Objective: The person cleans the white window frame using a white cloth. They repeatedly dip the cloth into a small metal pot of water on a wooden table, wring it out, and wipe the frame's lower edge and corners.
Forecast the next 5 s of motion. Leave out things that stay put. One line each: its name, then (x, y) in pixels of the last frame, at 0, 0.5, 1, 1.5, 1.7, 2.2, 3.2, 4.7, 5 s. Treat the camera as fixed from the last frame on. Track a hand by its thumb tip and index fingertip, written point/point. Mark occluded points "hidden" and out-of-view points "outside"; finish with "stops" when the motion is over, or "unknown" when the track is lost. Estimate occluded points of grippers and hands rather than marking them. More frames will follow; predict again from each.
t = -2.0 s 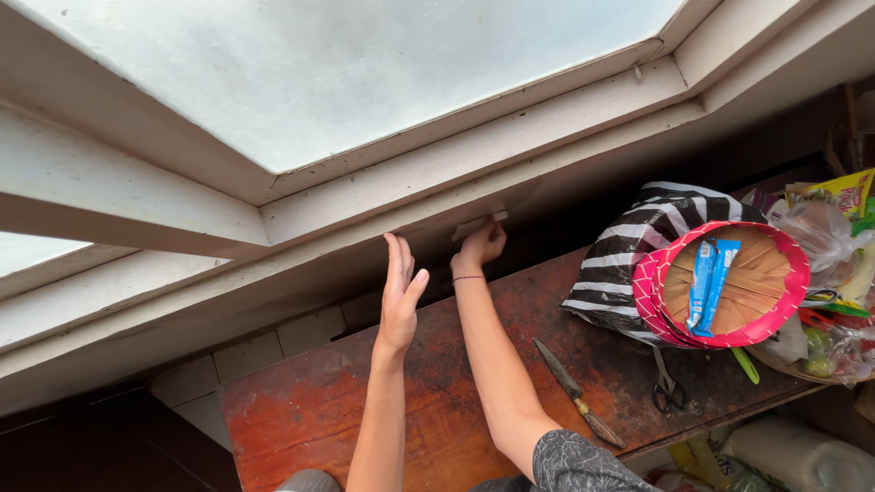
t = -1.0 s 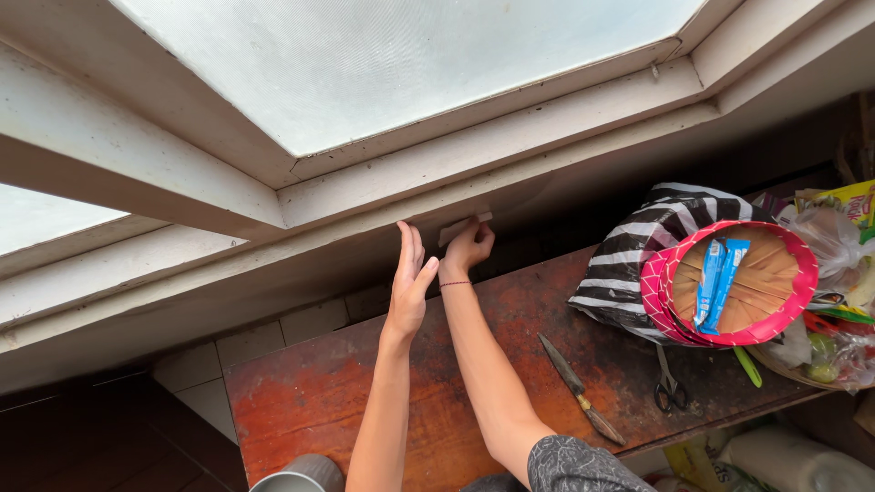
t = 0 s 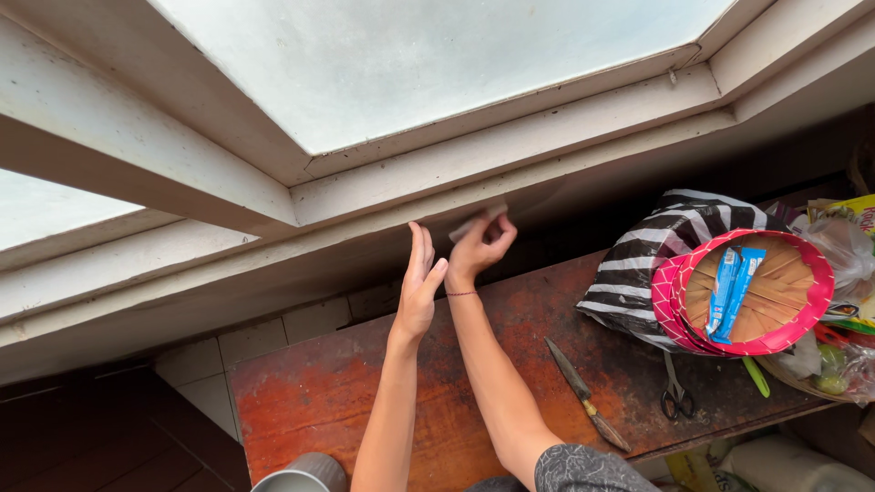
small folded white cloth: (479, 220) (552, 198) (461, 219) (453, 220) (462, 219) (459, 220) (448, 225) (464, 235) (479, 221)
right hand: (483, 216)/(492, 216) (532, 205)/(546, 194) (463, 230)/(464, 218) (451, 231)/(464, 219) (463, 227)/(465, 218) (461, 232)/(463, 217) (451, 238)/(450, 221) (476, 230)/(477, 232) (490, 217)/(500, 211)

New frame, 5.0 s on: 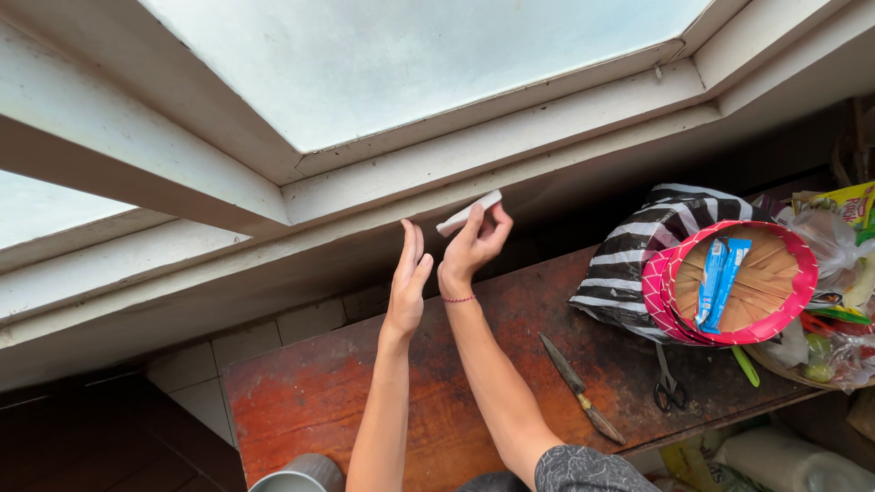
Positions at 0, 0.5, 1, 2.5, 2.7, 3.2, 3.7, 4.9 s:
small folded white cloth: (469, 212) (465, 226) (490, 202) (495, 204) (446, 222) (428, 231) (431, 242) (423, 240)
left hand: (428, 255)/(406, 220) (428, 254)/(402, 219) (430, 256)/(402, 221) (423, 257)/(400, 222) (417, 256)/(401, 225) (391, 257)/(377, 236) (397, 261)/(381, 238) (395, 260)/(384, 239)
right hand: (480, 207)/(490, 201) (477, 218)/(479, 217) (499, 200)/(509, 193) (494, 203)/(518, 197) (434, 226)/(449, 220) (417, 235)/(434, 227) (426, 240)/(438, 238) (423, 235)/(437, 229)

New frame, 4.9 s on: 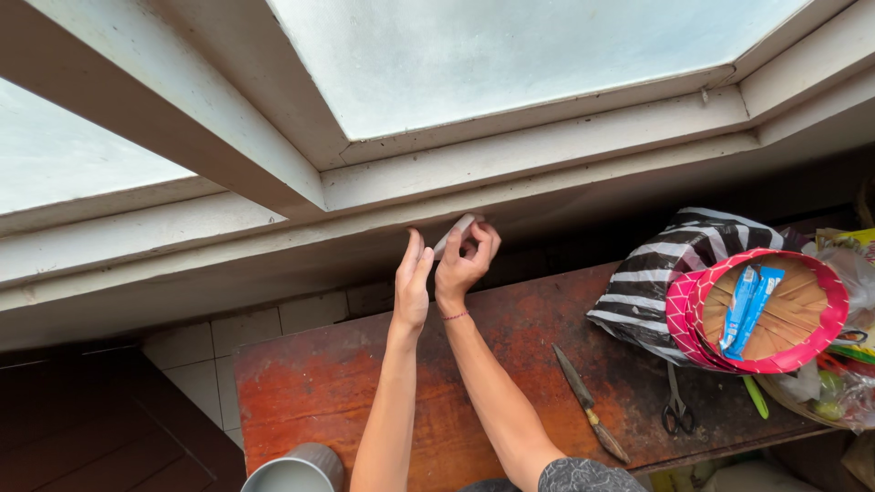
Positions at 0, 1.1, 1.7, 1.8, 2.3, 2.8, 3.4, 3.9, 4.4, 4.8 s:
small folded white cloth: (454, 235) (456, 225) (453, 238) (454, 232) (447, 243) (463, 278) (359, 417) (287, 491) (317, 442) (298, 472)
left hand: (426, 252)/(414, 231) (423, 249)/(416, 230) (424, 250)/(416, 230) (423, 250)/(417, 231) (418, 246)/(413, 227) (405, 287)/(408, 258) (321, 431)/(319, 392) outside outside outside
right hand: (455, 231)/(469, 226) (459, 225)/(472, 221) (460, 232)/(466, 232) (460, 227)/(471, 225) (459, 233)/(465, 232) (485, 271)/(465, 251) (371, 384)/(333, 375) outside/(277, 480) (325, 464)/(314, 441) (289, 480)/(309, 465)

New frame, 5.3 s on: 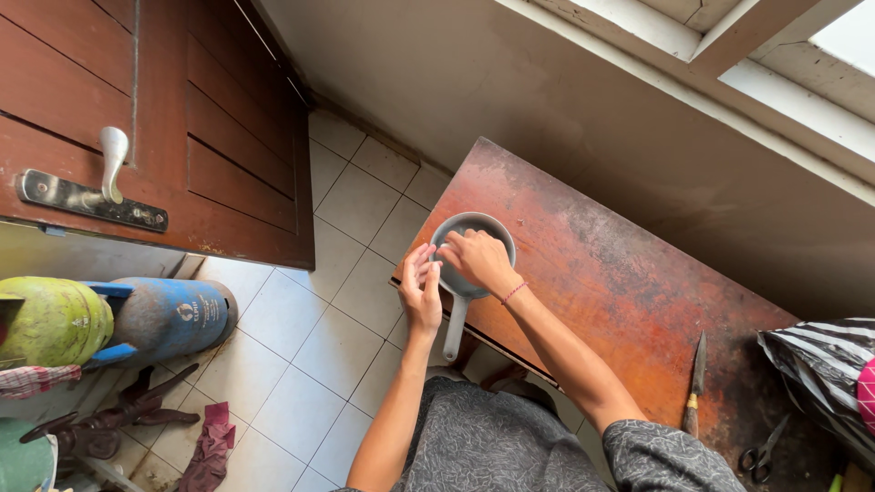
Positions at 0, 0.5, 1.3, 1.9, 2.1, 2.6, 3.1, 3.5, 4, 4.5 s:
right hand: (445, 251)/(452, 243) (453, 257)/(462, 242) (448, 231)/(457, 251) (440, 245)/(452, 243) (445, 254)/(449, 253) (443, 237)/(453, 247) (441, 239)/(451, 253) (439, 250)/(454, 244) (446, 243)/(460, 257) (445, 245)/(455, 256)

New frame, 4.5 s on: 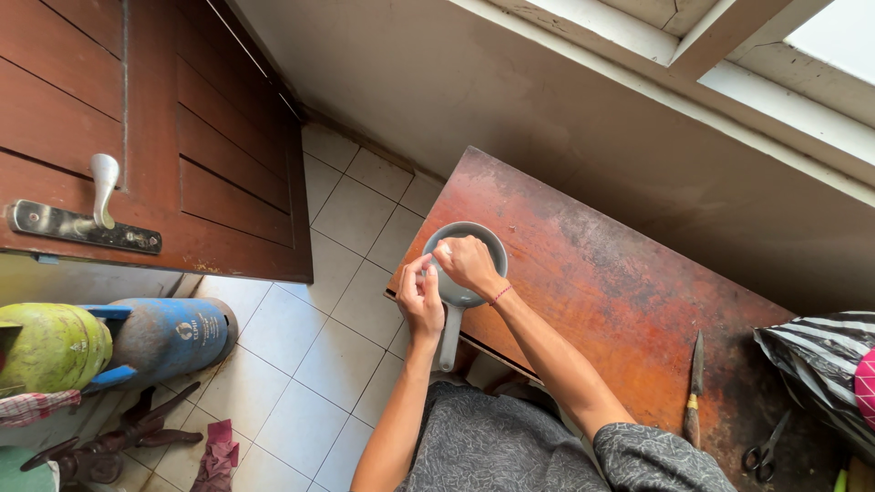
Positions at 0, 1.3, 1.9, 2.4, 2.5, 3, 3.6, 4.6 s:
small folded white cloth: (446, 251) (463, 252) (461, 255) (445, 258) (452, 258) (549, 251) (668, 246) (720, 182)
left hand: (432, 269)/(430, 257) (442, 267)/(432, 256) (450, 271)/(435, 253) (431, 258)/(413, 238) (439, 257)/(424, 236) (534, 236)/(531, 210) (651, 230)/(652, 201) (682, 169)/(705, 120)
right hand: (439, 249)/(450, 260) (468, 224)/(445, 219) (496, 215)/(444, 228) (456, 268)/(455, 261) (462, 259)/(457, 260) (569, 241)/(535, 241) (693, 248)/(675, 228) (720, 180)/(742, 184)

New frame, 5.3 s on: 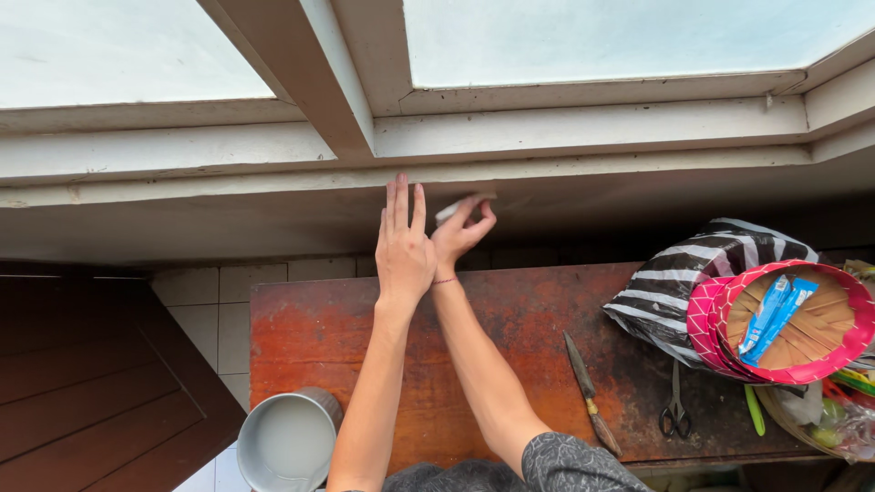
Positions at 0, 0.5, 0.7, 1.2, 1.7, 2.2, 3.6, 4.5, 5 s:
small folded white cloth: (463, 206) (457, 216) (457, 215) (454, 213) (471, 208) (484, 215) (512, 206) stops
left hand: (418, 234)/(414, 184) (409, 238)/(410, 185) (414, 239)/(411, 185) (423, 234)/(409, 183) (425, 234)/(412, 182) (428, 235)/(409, 183) (434, 235)/(412, 183) (466, 241)/(472, 186) (464, 241)/(472, 184)
right hand: (472, 200)/(477, 198) (463, 208)/(468, 211) (467, 206)/(468, 209) (451, 210)/(467, 207) (482, 199)/(488, 201) (490, 209)/(496, 209) (514, 205)/(531, 199) (512, 206)/(536, 196) (506, 209)/(528, 202)

